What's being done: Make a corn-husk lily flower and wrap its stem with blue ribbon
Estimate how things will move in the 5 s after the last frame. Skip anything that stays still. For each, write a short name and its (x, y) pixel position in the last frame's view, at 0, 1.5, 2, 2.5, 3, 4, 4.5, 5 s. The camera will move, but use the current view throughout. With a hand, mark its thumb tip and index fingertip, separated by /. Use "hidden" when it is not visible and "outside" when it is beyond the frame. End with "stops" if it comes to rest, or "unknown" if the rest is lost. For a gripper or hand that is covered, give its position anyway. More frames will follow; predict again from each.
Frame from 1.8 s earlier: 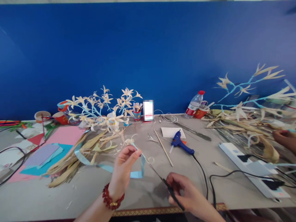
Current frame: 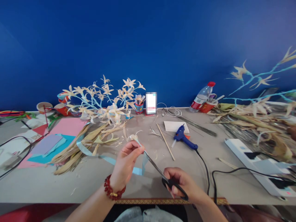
black-handled scissors: (164, 178) (165, 178) (166, 179) (176, 183) (165, 147) (157, 150) (156, 150) (159, 149)
corn-husk lily flower: (137, 141) (137, 141) (137, 141) (134, 141) (140, 147) (138, 149) stops
left hand: (143, 148)/(140, 149) (143, 150)/(140, 150) (143, 149)/(140, 151) (142, 148)/(138, 149) (147, 155)/(145, 157) stops
right hand: (173, 190)/(172, 185) (176, 194)/(175, 185) (179, 196)/(174, 186) (188, 204)/(177, 188) (153, 159)/(157, 153) (150, 162)/(156, 156) (152, 161)/(157, 157) (151, 164)/(157, 157)

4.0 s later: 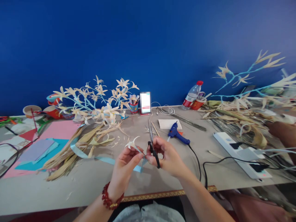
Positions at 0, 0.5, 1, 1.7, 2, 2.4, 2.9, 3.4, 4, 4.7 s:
black-handled scissors: (152, 146) (151, 146) (154, 145) (157, 146) (164, 150) (164, 170) stops
corn-husk lily flower: (134, 147) (133, 149) (133, 148) (131, 149) (125, 146) (129, 143) stops
left hand: (142, 154)/(140, 152) (142, 153)/(141, 153) (142, 153)/(141, 152) (141, 152)/(141, 152) (135, 149)/(135, 148) (137, 147)/(136, 146) (137, 147)/(135, 147) (138, 148)/(137, 148) stops
right hand: (146, 158)/(151, 152) (148, 157)/(152, 153) (147, 160)/(152, 153) (145, 160)/(150, 152) (160, 164)/(163, 157) (165, 190)/(170, 174) (174, 190)/(172, 176) (169, 186)/(170, 175) (171, 186)/(169, 178) (169, 186)/(172, 173)

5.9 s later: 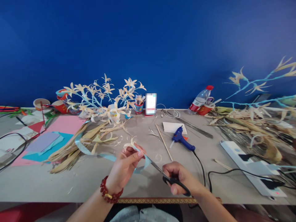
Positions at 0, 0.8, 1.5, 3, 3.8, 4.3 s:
corn-husk lily flower: (134, 147) (135, 146) (138, 149) (141, 148) (141, 148) (137, 146)
left hand: (143, 152)/(139, 153) (144, 152)/(140, 152) (149, 155)/(142, 154) (149, 154)/(143, 153) (148, 154)/(141, 152) (146, 152)/(140, 151)

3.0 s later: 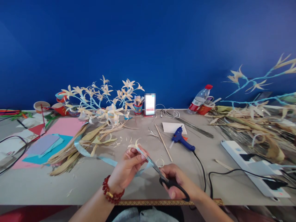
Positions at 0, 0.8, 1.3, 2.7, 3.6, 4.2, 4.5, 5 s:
corn-husk lily flower: (138, 149) (138, 150) (135, 147) (132, 148) (133, 149) (134, 148) stops
right hand: (174, 198)/(171, 184) (170, 195)/(171, 182) (174, 200)/(169, 189) (175, 202)/(173, 187) (171, 203)/(176, 183) (165, 199)/(178, 182) stops

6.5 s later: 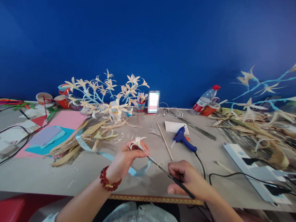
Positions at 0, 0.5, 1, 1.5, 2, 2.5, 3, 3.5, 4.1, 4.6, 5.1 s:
black-handled scissors: (171, 176) (171, 175) (172, 177) (172, 176) (170, 178) (169, 176) (168, 175) (175, 176) (160, 156) (161, 154) (162, 152)
corn-husk lily flower: (139, 145) (140, 145) (141, 146) (140, 146) (140, 146) (141, 146) (140, 146) (135, 143) (135, 150) (135, 153) (133, 154)
left hand: (148, 152)/(147, 153) (149, 152)/(148, 152) (148, 154)/(148, 155) (148, 154)/(147, 155) (147, 154)/(146, 154) (149, 154)/(148, 154) (148, 153)/(147, 154) (144, 148)/(143, 147) (145, 155)/(144, 156) (145, 156)/(144, 156) (144, 158)/(144, 159)
right hand: (168, 192)/(181, 179) (167, 192)/(181, 178) (165, 193)/(181, 180) (165, 192)/(182, 180) (164, 193)/(179, 181) (160, 188)/(178, 180) (161, 185)/(178, 179) (170, 187)/(180, 181) (150, 162)/(154, 157) (148, 163)/(155, 157) (150, 166)/(153, 158)

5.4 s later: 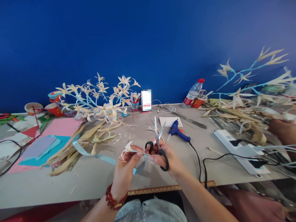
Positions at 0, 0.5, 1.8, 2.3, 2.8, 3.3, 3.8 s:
black-handled scissors: (157, 144) (157, 144) (157, 148) (143, 155) (140, 157) (158, 174) (148, 187)
corn-husk lily flower: (131, 150) (128, 150) (132, 167) (128, 177) (128, 179) (130, 173) (140, 180)
light blue ribbon: (105, 158) (105, 157) (114, 161) (101, 157) (103, 158) (104, 156) (108, 155)
left hand: (141, 152)/(141, 152) (138, 152)/(138, 153) (127, 148)/(130, 149) (140, 165)/(142, 167) (138, 167)/(141, 168) (132, 158)/(130, 160) (138, 165)/(136, 167)
right hand: (148, 158)/(150, 151) (147, 157)/(149, 153) (150, 164)/(152, 155) (146, 169)/(146, 159) (144, 167)/(143, 159) (150, 187)/(160, 182) (145, 200)/(153, 196)

